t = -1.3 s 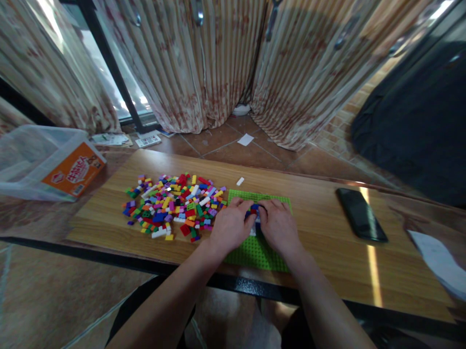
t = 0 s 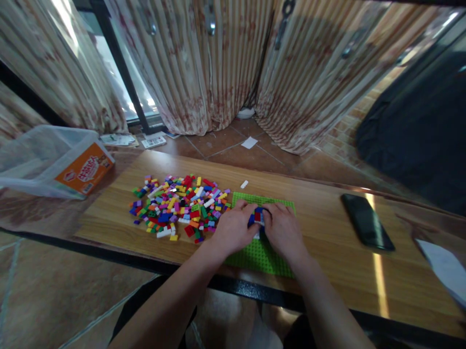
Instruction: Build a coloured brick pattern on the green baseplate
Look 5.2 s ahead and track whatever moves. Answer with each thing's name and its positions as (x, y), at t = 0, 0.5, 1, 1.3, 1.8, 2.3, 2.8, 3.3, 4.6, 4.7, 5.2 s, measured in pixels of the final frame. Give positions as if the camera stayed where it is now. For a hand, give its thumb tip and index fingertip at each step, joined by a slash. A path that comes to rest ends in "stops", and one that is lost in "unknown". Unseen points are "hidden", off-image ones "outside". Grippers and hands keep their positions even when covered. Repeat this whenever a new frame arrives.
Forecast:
long white brick: (244, 184) (244, 184) (244, 184) (241, 184) (236, 187) (231, 189) (225, 191) stops
dark green brick: hidden hidden hidden hidden hidden hidden hidden hidden (240, 214) (253, 219) (271, 227)
left hand: (257, 224)/(257, 207) (251, 210)/(253, 200) (253, 196)/(249, 185) (247, 194)/(244, 187) (249, 197)/(248, 190) (234, 194)/(232, 199) (214, 193)/(216, 197) (154, 209)/(166, 203) (237, 222)/(245, 209) (249, 227)/(258, 214) (272, 234)/(277, 220)
right hand: (265, 210)/(261, 209) (264, 210)/(259, 210) (264, 210)/(259, 210) (264, 211)/(260, 209) (265, 212)/(260, 209) (273, 213)/(266, 211) (275, 211)/(272, 209) (277, 210)/(274, 209) (286, 205)/(277, 203) (282, 209)/(273, 207) (292, 212)/(283, 210)

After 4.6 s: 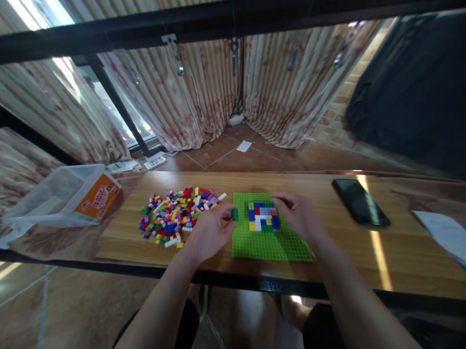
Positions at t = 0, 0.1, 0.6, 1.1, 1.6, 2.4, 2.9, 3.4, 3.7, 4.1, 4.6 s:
dark green brick: (234, 214) (247, 217) (267, 222) (268, 224) (265, 222) hidden hidden hidden hidden hidden hidden
left hand: (232, 222)/(238, 210) (244, 225)/(250, 212) (268, 228)/(271, 215) (267, 230)/(269, 216) (262, 230)/(264, 211) (269, 238)/(271, 225) (269, 238)/(272, 225) (265, 237)/(270, 224) (266, 238)/(269, 225) (266, 236)/(271, 222) (224, 201)/(227, 192)
right hand: (276, 200)/(269, 199) (272, 204)/(265, 203) (282, 205)/(274, 205) (280, 207)/(272, 207) (278, 209)/(274, 213) (274, 217)/(276, 221) (273, 217)/(277, 221) (273, 217)/(275, 220) (272, 217)/(274, 220) (274, 213)/(276, 218) (255, 209)/(255, 215)

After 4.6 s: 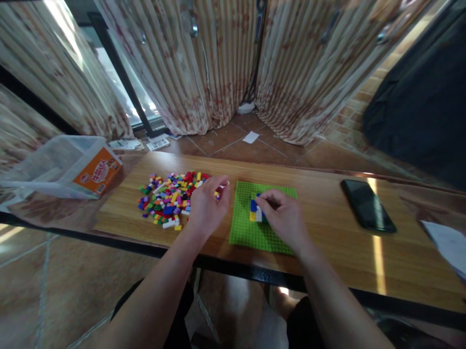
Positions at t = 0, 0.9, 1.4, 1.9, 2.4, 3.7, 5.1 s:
small light blue brick: hidden hidden hidden (215, 203) (237, 201) (265, 211) (266, 210)
left hand: (227, 188)/(231, 179) (196, 179)/(202, 173) (197, 180)/(202, 174) (197, 180)/(203, 174) (235, 199)/(241, 203) (261, 227)/(266, 218) (261, 230)/(262, 213)
right hand: (258, 199)/(258, 205) (213, 217)/(211, 213) (212, 214)/(210, 215) (217, 211)/(212, 208) (236, 202)/(231, 199) (268, 214)/(265, 209) (270, 209)/(269, 206)

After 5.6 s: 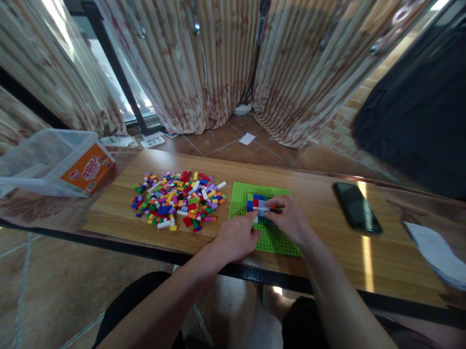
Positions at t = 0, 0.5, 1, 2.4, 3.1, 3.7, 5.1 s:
left hand: (258, 232)/(258, 214) (259, 233)/(258, 216) (259, 234)/(258, 216) (218, 199)/(219, 198) (222, 202)/(224, 201) (224, 196)/(225, 192) (246, 206)/(243, 203)
right hand: (266, 212)/(264, 207) (261, 211)/(263, 208) (261, 211)/(263, 207) (286, 196)/(282, 197) (284, 197)/(280, 199) (279, 199)/(275, 201) (247, 202)/(243, 203)

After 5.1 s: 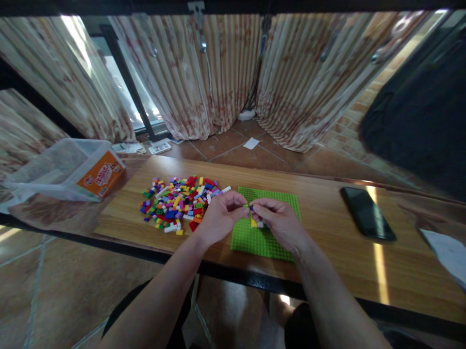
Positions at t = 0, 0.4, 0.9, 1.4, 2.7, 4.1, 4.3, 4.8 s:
green baseplate: (268, 222) (268, 222) (268, 222) (268, 222) (268, 222) (280, 226) (280, 222) (281, 220)
small lime green brick: (248, 207) (235, 206) (243, 205) (279, 214) (279, 228) hidden hidden hidden
left hand: (252, 211)/(249, 208) (234, 203)/(236, 199) (247, 210)/(247, 204) (264, 219)/(268, 216) (266, 231)/(269, 231) (276, 242)/(275, 228) (270, 234)/(270, 225) (237, 213)/(241, 213)
right hand: (252, 207)/(248, 208) (237, 211)/(232, 211) (248, 208)/(242, 203) (283, 218)/(280, 217) (280, 229)/(282, 231) (287, 207)/(285, 203) (278, 210)/(279, 203) (270, 211)/(271, 203)

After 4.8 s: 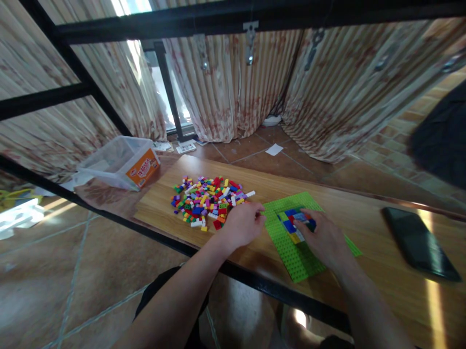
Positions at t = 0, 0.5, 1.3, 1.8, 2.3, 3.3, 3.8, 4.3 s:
green baseplate: (307, 232) (296, 230) (300, 228) stops
small lime green brick: hidden hidden (284, 217) (290, 224) (283, 216) (287, 227) (291, 232) (292, 232)
flat lime green brick: hidden hidden hidden (298, 229) (320, 225) (295, 233) (299, 232) (299, 232)
left hand: (262, 217)/(265, 218) (226, 207)/(225, 205) (280, 221)/(285, 213) (296, 231)/(298, 220) (287, 224)/(290, 220) (288, 232)/(294, 228) (289, 240)/(299, 230) (287, 239)/(294, 231)
right hand: (296, 220)/(297, 212) (311, 211)/(303, 205) (295, 229)/(290, 219) (298, 236)/(292, 229) (324, 230)/(317, 225) (297, 232)/(302, 237) (304, 229)/(305, 235) (304, 230)/(300, 235)

